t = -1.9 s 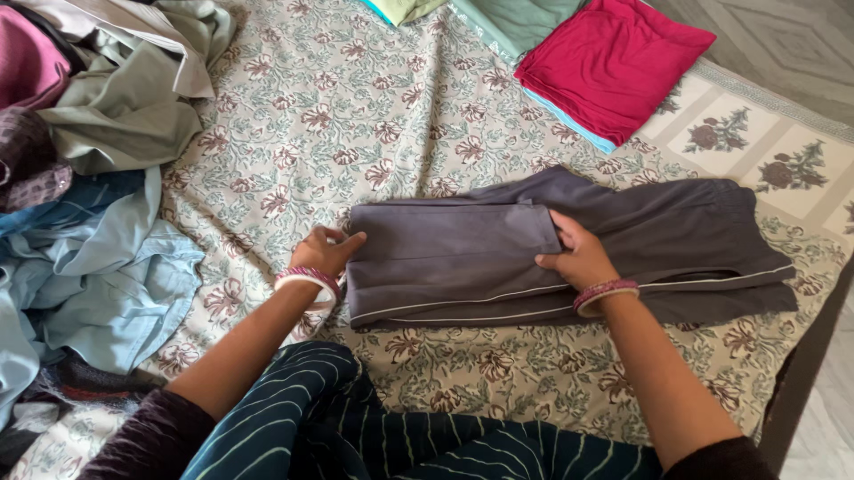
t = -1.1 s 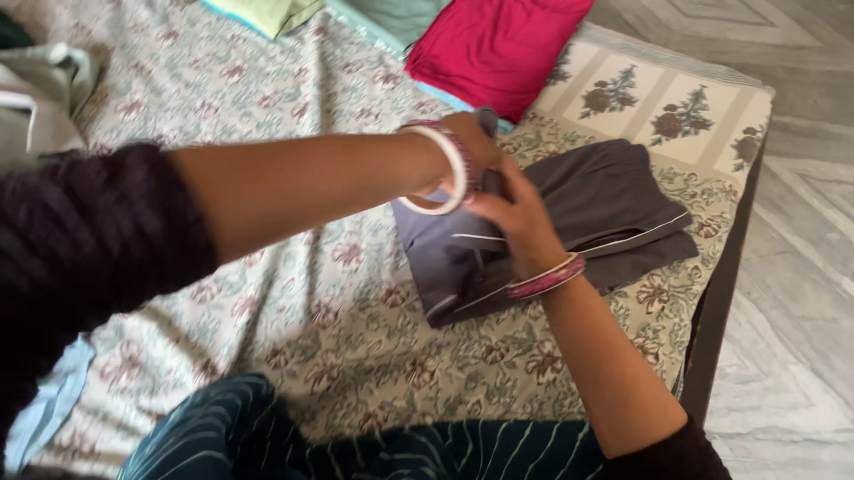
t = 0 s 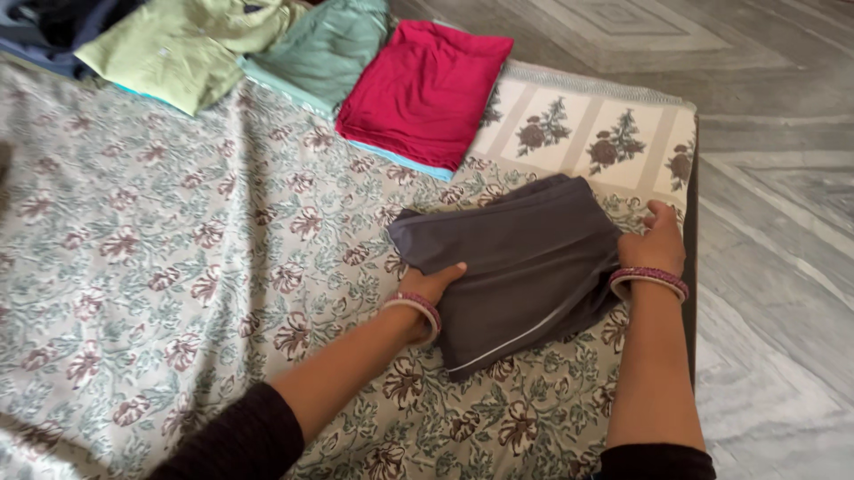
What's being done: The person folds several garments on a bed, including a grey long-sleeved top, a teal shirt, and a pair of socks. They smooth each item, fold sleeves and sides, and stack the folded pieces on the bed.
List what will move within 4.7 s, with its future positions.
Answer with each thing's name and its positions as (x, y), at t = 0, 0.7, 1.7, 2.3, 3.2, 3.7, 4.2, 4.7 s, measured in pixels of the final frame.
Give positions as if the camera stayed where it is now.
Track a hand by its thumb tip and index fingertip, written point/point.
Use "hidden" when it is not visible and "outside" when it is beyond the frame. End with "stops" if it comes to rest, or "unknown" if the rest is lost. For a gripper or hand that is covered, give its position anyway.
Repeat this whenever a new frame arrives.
grey track pants with white piping: (507, 271) (410, 237) (314, 202) (36, 37) outside outside outside outside
left hand: (461, 262)/(443, 266) (336, 188)/(324, 188) (170, 139)/(152, 145) outside/(78, 38) outside outside outside outside
right hand: (631, 236)/(655, 205) (378, 256)/(411, 169) (341, 87)/(325, 90) outside outside outside outside outside

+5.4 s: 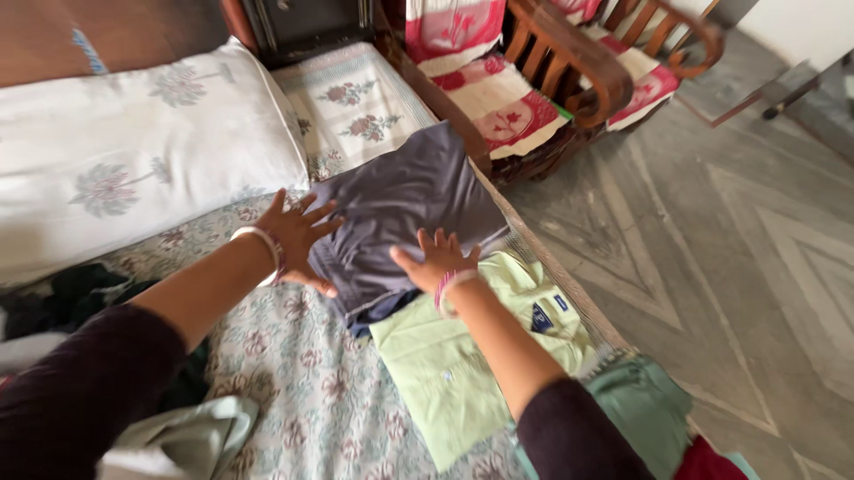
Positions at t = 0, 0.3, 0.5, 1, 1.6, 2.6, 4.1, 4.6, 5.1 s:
left hand: (329, 299)/(339, 222) (264, 415)/(269, 301) outside/(159, 386) unknown
right hand: (394, 254)/(425, 228) (393, 341)/(424, 277) (376, 417)/(383, 336) outside outside outside outside outside outside

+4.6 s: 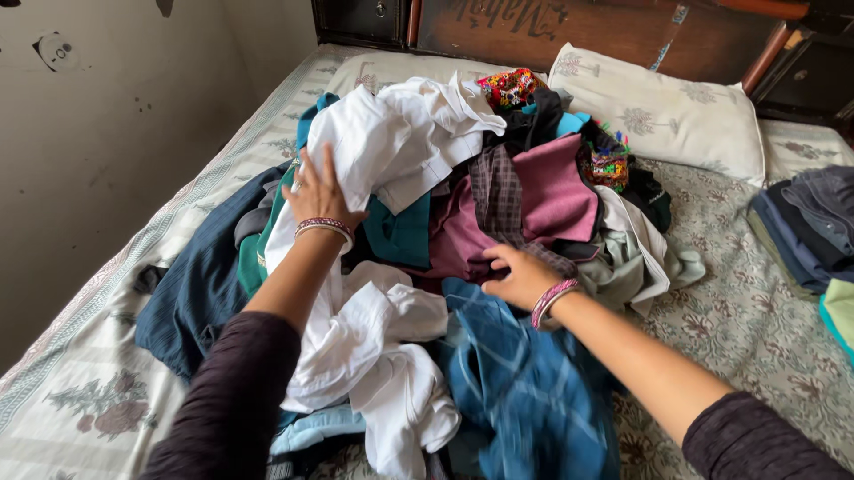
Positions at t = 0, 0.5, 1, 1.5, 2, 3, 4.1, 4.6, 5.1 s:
dark grey long-sleeved top: (531, 123) (531, 123) (531, 123) (531, 123) (475, 131) (534, 245) outside outside outside
white garment: (354, 253) (409, 259) (388, 376) (433, 348) (446, 330) (426, 364) stops
plain teal garment: (398, 233) (398, 233) (372, 251) (403, 268) stops
left hand: (356, 209)/(322, 140) (409, 363)/(422, 348) (433, 287)/(431, 283) (457, 186)/(428, 144) (410, 170)/(411, 162) (583, 193)/(584, 187) outside (793, 326)/(793, 315) outside/(685, 469)
right hand: (484, 288)/(486, 252) (464, 266)/(478, 241) (441, 330)/(438, 310) (465, 370)/(453, 358) (457, 362)/(454, 350) (626, 216)/(608, 180) unknown

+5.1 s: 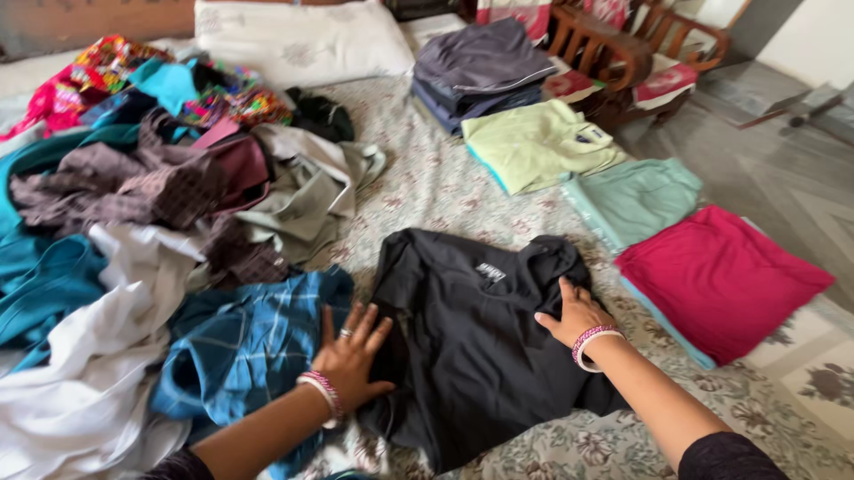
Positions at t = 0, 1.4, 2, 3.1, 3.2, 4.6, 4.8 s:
dark grey long-sleeved top: (480, 340) (495, 344) (500, 343) (461, 256) (462, 244) (471, 370) (469, 368)
left hand: (392, 388)/(391, 311) (404, 276)/(380, 247) (403, 237)/(400, 227) (281, 33)/(268, 60) (253, 32)/(243, 65) (411, 321)/(406, 306) (413, 324)/(412, 318)
right hand: (538, 316)/(567, 275) (570, 315)/(546, 263) (580, 272)/(581, 262) (772, 5)/(751, 31) (743, 24)/(722, 59) (584, 297)/(594, 290) (563, 310)/(569, 296)

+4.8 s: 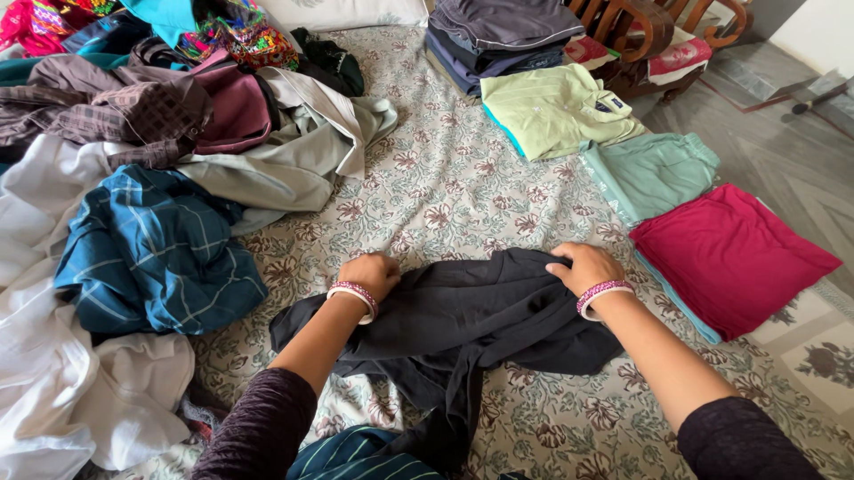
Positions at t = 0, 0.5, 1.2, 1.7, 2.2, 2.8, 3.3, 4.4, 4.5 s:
dark grey long-sleeved top: (454, 324) (456, 300) (433, 182) (405, 120) (495, 136) (458, 231) (443, 272) stops
left hand: (399, 280)/(398, 274) (380, 219)/(379, 224) outside unknown
right hand: (550, 269)/(557, 255) (574, 215)/(571, 215) outside outside outside (829, 30)/(775, 62) (595, 162)/(608, 182) (595, 301)/(600, 325) (595, 308)/(589, 325)

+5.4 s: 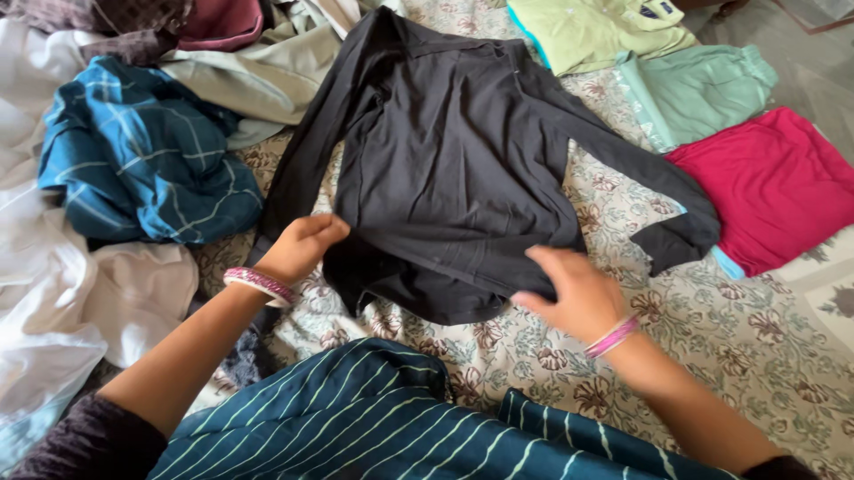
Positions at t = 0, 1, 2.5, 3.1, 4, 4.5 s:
dark grey long-sleeved top: (460, 173) (447, 180) (468, 223) (470, 221) (458, 206) (464, 191)
left hand: (342, 230)/(348, 237) (262, 192)/(262, 162) (287, 343)/(317, 326) (387, 324)/(393, 275) (395, 106)/(360, 119) (339, 84)/(328, 98)
right hand: (525, 292)/(542, 251) (622, 266)/(627, 238) (648, 380)/(646, 353) (560, 335)/(558, 290) (550, 151)/(578, 101) (641, 91)/(644, 87)

